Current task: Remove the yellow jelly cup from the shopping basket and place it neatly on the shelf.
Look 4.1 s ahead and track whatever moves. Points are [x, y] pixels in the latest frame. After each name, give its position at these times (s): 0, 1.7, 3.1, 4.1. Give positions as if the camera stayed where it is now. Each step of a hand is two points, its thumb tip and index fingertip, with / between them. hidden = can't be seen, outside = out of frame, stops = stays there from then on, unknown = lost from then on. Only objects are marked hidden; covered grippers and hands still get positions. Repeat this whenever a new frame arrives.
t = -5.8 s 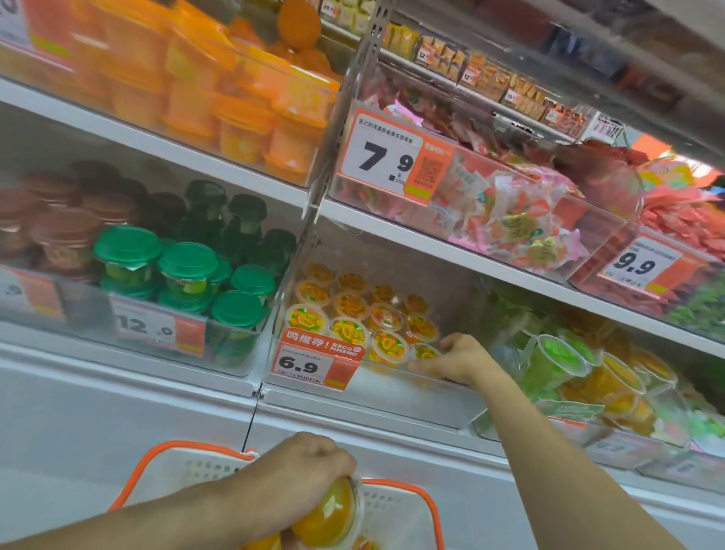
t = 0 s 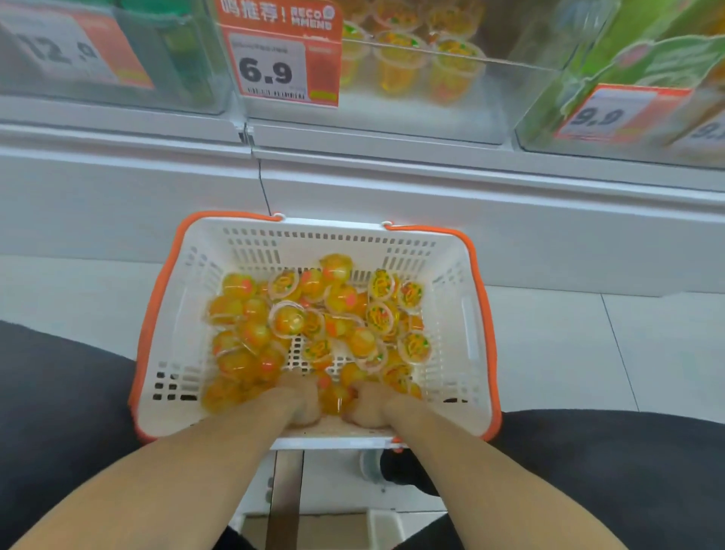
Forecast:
yellow jelly cup: [350, 403] [422, 142] hidden hidden
yellow jelly cup: [326, 399] [340, 211] [317, 132] [415, 25]
left hand: [322, 410]/[319, 392] [398, 174]/[421, 149] [247, 24]/[328, 143] [309, 10]/[322, 46]
right hand: [344, 415]/[343, 395] [422, 124]/[404, 84] outside/[489, 9] outside

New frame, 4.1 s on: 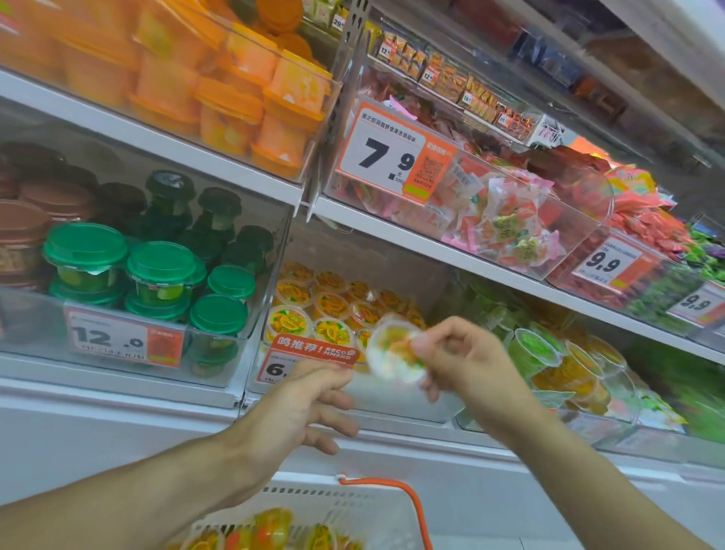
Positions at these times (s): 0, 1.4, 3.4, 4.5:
yellow jelly cup: [397, 350] [433, 361] [431, 368] [431, 368]
left hand: [358, 378]/[349, 379] [341, 404]/[338, 402] outside outside
right hand: [412, 346]/[423, 350] [436, 338]/[430, 339] outside outside

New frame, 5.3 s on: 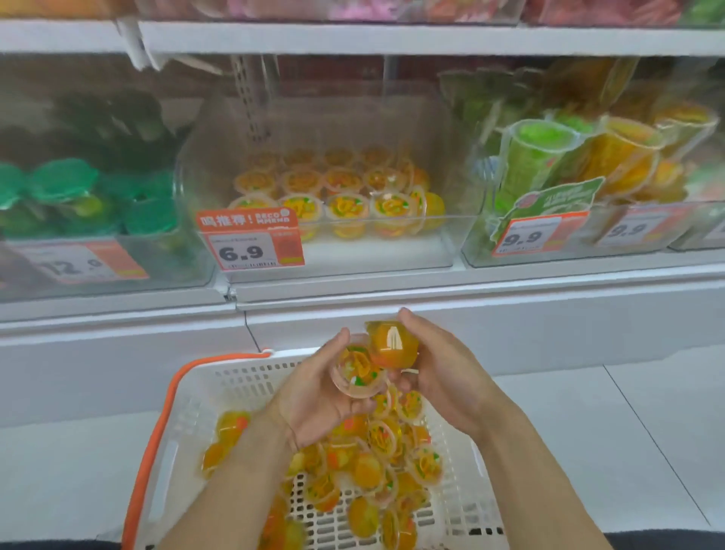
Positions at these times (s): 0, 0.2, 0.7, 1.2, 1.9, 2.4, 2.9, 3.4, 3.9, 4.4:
yellow jelly cup: [393, 344] [398, 288] [340, 184] hidden hidden hidden hidden hidden hidden [257, 246]
yellow jelly cup: [359, 366] [348, 311] [208, 263] [163, 244] [201, 238] [317, 190] [302, 232] stops
yellow jelly cup: hidden hidden hidden hidden hidden hidden hidden [364, 512] [378, 512] [382, 510]
yellow jelly cup: hidden hidden hidden hidden hidden hidden hidden [268, 517] [268, 517] [297, 538]
left hand: [359, 330]/[389, 345] [374, 268]/[392, 287] [214, 223]/[237, 237] [161, 199]/[190, 209] [172, 178]/[217, 200] [219, 245]/[225, 227] [255, 290]/[257, 270] unknown
right hand: [393, 312]/[373, 334] [383, 293]/[384, 243] [294, 171]/[282, 120] [231, 195]/[218, 205] [202, 222]/[203, 203] [311, 171]/[309, 169] [307, 163]/[299, 188] [306, 380]/[306, 392] [377, 505]/[383, 504] [376, 523]/[391, 493]

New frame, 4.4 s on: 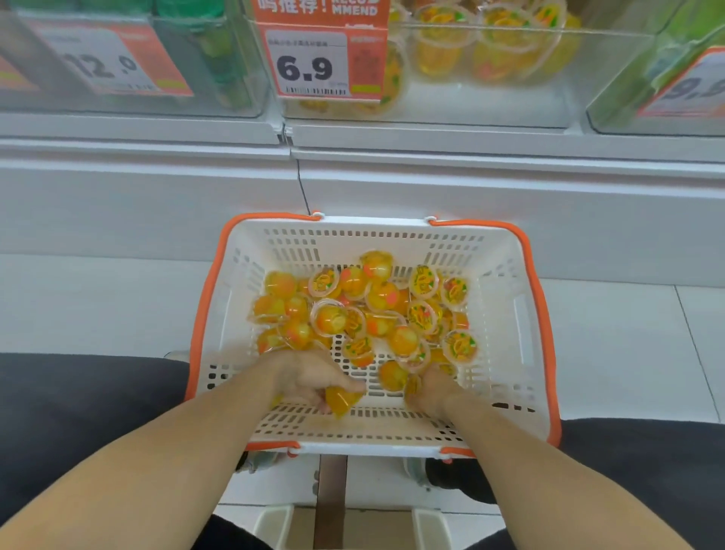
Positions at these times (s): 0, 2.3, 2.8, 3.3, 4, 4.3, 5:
yellow jelly cup: [415, 389] [447, 57] [445, 69] [444, 79] stops
yellow jelly cup: [342, 397] hidden [391, 91] outside [510, 86] stops
yellow jelly cup: hidden hidden hidden hidden hidden [448, 340] [441, 364]
right hand: [406, 398]/[420, 377] outside/[451, 33] outside outside outside/[556, 11] [453, 87]/[488, 137] [424, 343]/[446, 329]

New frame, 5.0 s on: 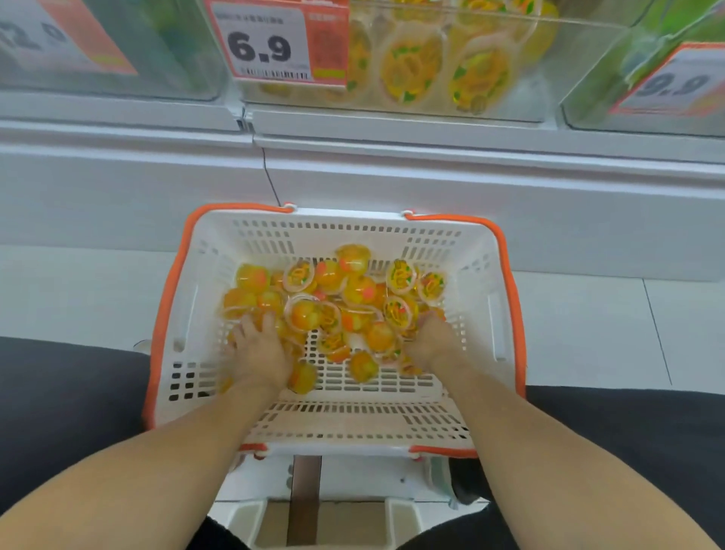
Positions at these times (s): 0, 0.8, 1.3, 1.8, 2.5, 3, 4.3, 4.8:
yellow jelly cup: [412, 361] [361, 353] [417, 165] outside [542, 24] [547, 30] outside outside
yellow jelly cup: hidden [283, 343] [331, 247] [346, 155] [387, 162] [393, 178] outside outside
left hand: [292, 347]/[273, 315] [305, 324]/[289, 329] [346, 216]/[386, 249] [378, 90]/[396, 151] [417, 112]/[426, 186] [426, 134]/[431, 210] outside/[332, 31] outside/[287, 26]
right hand: [397, 339]/[419, 325] [371, 352]/[378, 332] [459, 195]/[399, 149] outside outside/[531, 33] outside/[540, 3] outside outside

